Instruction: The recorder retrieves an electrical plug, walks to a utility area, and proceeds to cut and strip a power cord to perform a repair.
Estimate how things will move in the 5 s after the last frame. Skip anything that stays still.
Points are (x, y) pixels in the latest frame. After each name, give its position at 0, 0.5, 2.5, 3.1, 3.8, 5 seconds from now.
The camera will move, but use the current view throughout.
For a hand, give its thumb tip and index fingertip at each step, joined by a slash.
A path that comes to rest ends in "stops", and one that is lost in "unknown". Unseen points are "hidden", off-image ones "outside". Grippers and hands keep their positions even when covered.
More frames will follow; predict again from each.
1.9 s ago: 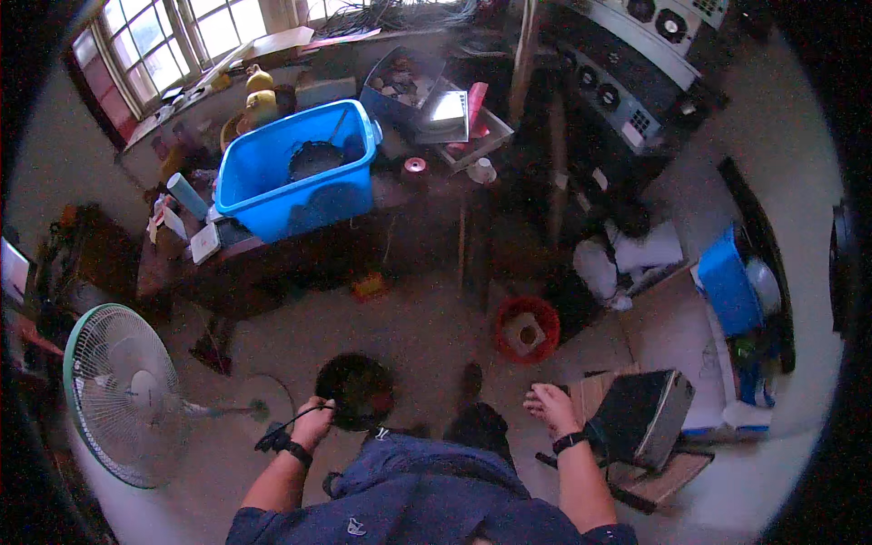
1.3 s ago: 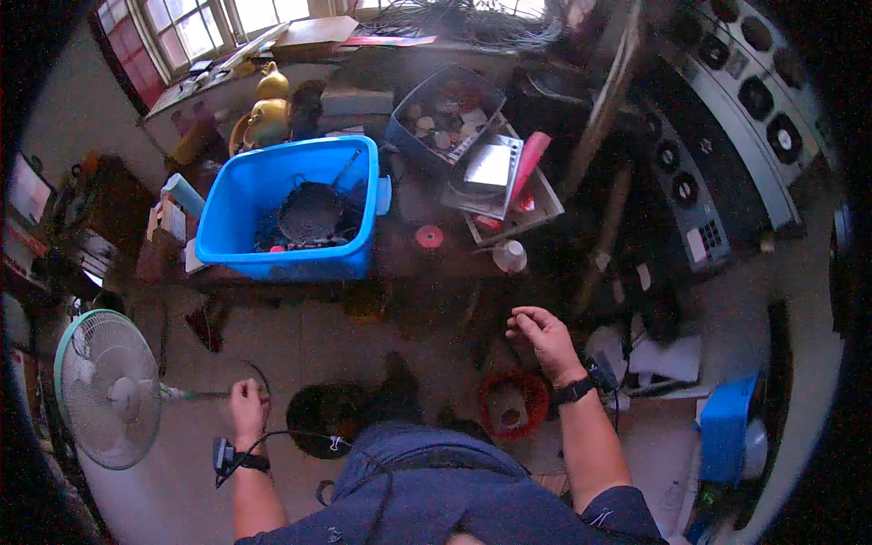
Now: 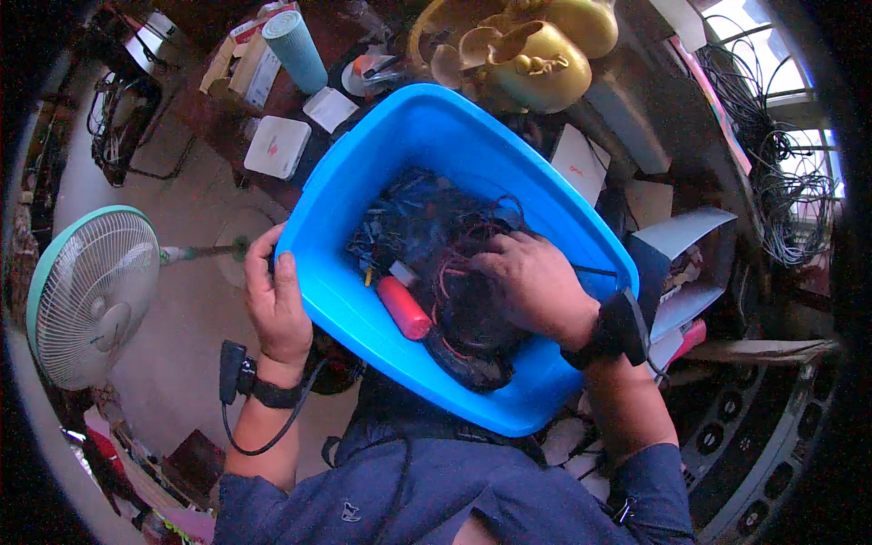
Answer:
white electrical plug: (403, 272) hidden (300, 491) (154, 455) (132, 432) (78, 267)
left hand: (283, 256)/(284, 231) (288, 256)/(287, 230) (307, 519)/(271, 505) (157, 471)/(137, 465) (134, 443)/(120, 436) (117, 371)/(121, 370)
right hand: (497, 284)/(473, 259) (416, 272)/(419, 270) (316, 512)/(295, 481) (155, 468)/(144, 446) (129, 439)/(123, 428) (72, 272)/(78, 271)

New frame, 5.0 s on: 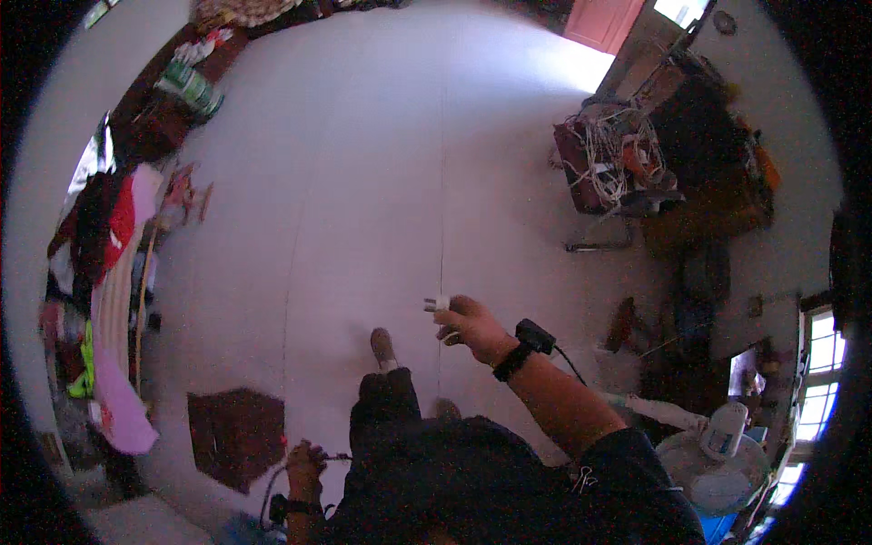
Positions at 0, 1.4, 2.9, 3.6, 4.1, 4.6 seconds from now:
white electrical plug: (440, 304) (509, 98) (587, 23) (630, 24) (665, 50) (709, 74)
left hand: (309, 448)/(312, 446) (373, 69)/(370, 75) outside/(516, 0) (578, 10)/(577, 11) (621, 27)/(620, 28) (662, 53)/(660, 54)
right hand: (441, 313)/(438, 313) (511, 94)/(509, 103) (591, 24)/(587, 23) (635, 25)/(632, 25) (669, 52)/(667, 51) (712, 78)/(710, 74)

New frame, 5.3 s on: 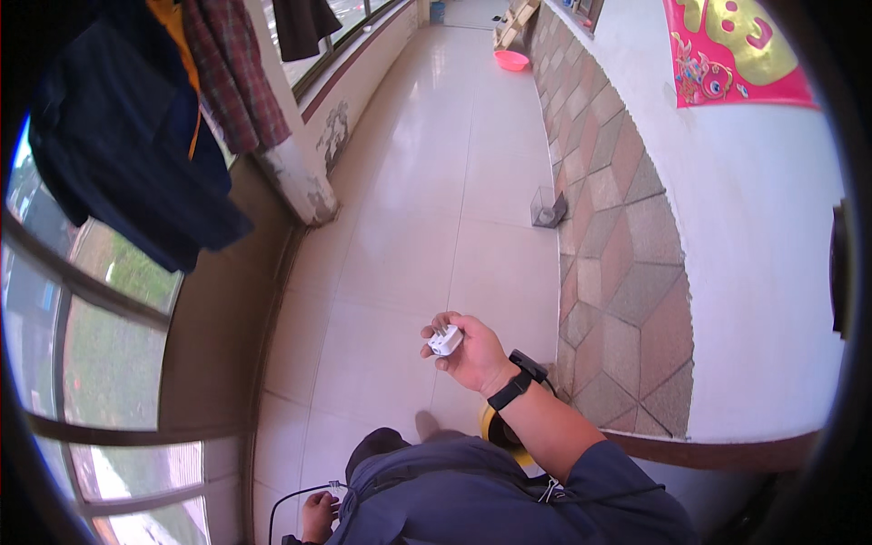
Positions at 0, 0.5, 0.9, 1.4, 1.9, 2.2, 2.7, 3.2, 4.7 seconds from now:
white electrical plug: (444, 341) (464, 173) (496, 106) (500, 41) (502, 18) (497, 5) outside outside outside
left hand: (327, 495)/(329, 495) (305, 292)/(308, 296) (348, 183)/(349, 189) (394, 111)/(392, 119) (416, 53)/(415, 57) (423, 47)/(421, 52) (430, 30)/(430, 33) (441, 13)/(441, 15) outside
right hand: (454, 318)/(445, 328) (472, 161)/(467, 161) (503, 101)/(499, 100) (504, 38)/(502, 38) (504, 16)/(503, 16) (498, 4)/(497, 4) outside outside outside

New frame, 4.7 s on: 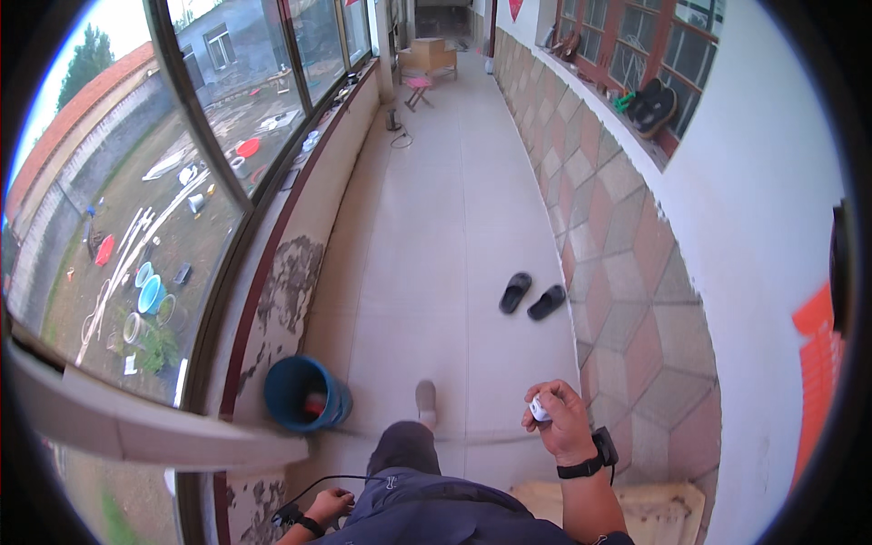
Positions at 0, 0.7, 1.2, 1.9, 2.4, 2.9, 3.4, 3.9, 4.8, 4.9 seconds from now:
white electrical plug: (540, 409) (524, 154) (490, 91) (491, 58) (480, 45) (484, 38) (482, 30) (483, 24) (466, 17) (463, 17)
left hand: (351, 496)/(352, 496) (386, 236)/(383, 243) (400, 169)/(398, 177) (424, 100)/(422, 104) (426, 78)/(423, 81) (437, 61)/(436, 64) (445, 55)/(444, 57) (452, 44)/(451, 45) (439, 36)/(440, 36) (438, 35)/(438, 36)
right hand: (548, 393)/(543, 398) (527, 147)/(526, 150) (491, 86)/(491, 89) (493, 56)/(492, 58) (482, 44)/(481, 44) (486, 37)/(485, 38) (483, 29)/(483, 30) (485, 23)/(484, 24) (466, 16)/(466, 17) (463, 16)/(463, 17)

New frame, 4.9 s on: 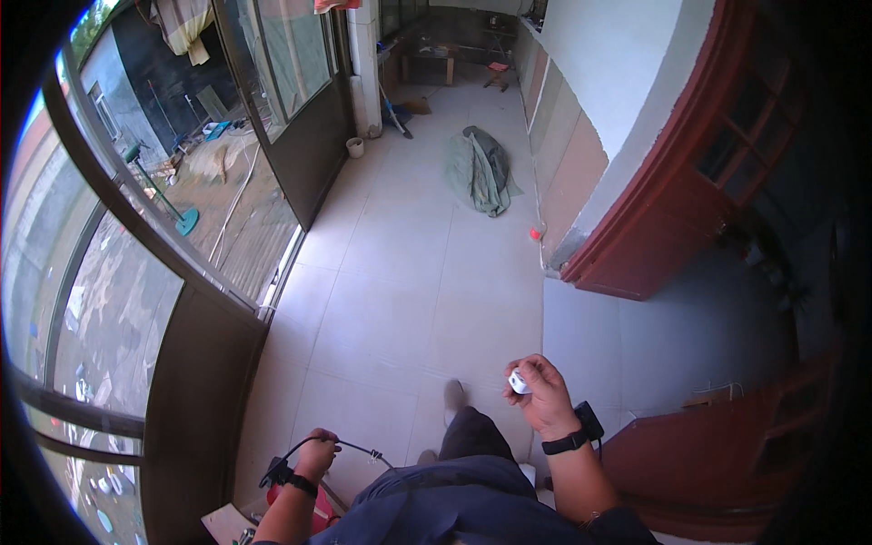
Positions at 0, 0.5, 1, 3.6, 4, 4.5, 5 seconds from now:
white electrical plug: (519, 381) (438, 192) (418, 124) (482, 30) (486, 30) (475, 38) (464, 57)
left hand: (332, 443)/(337, 440) (326, 368)/(325, 372) (300, 241)/(299, 241) (431, 55)/(430, 56) (440, 51)/(439, 53) (446, 50)/(445, 52) (449, 56)/(446, 57)
right hand: (529, 365)/(523, 369) (441, 182)/(439, 188) (426, 114)/(419, 121) (486, 28)/(483, 30) (488, 28)/(486, 30) (473, 37)/(473, 39) (461, 55)/(461, 58)

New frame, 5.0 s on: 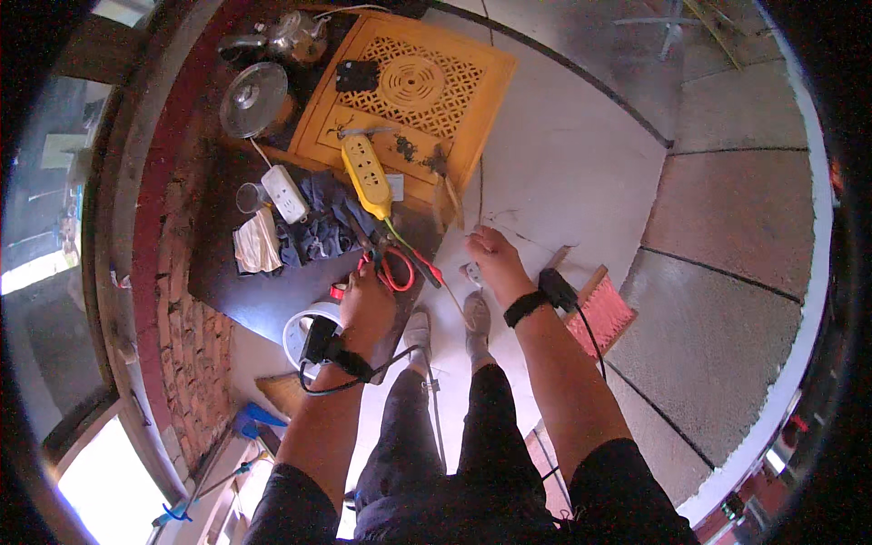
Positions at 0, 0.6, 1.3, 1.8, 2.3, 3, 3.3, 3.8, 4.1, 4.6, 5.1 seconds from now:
white electrical plug: (473, 272) (465, 248) (512, 279) (528, 309) (561, 369) (417, 511) (375, 539) outside outside outside outside
red-handled scissors: (380, 259) (369, 265) (369, 259) (325, 262) (316, 358) outside outside outside outside outside outside
yellow-handled pliers: (444, 185) (437, 186) (484, 214) (498, 236) (520, 293) outside outside outside outside outside hidden
left hand: (382, 288)/(372, 268) (384, 294)/(379, 284) (382, 273)/(359, 275) (327, 278)/(313, 259) (330, 397)/(324, 384) outside outside outside outside outside outside
right hand: (471, 243)/(468, 241) (455, 220)/(452, 223) (505, 249)/(498, 255) (523, 276)/(512, 286) (548, 339)/(539, 344) outside/(438, 534) outside outside outside outside outside/(257, 543)

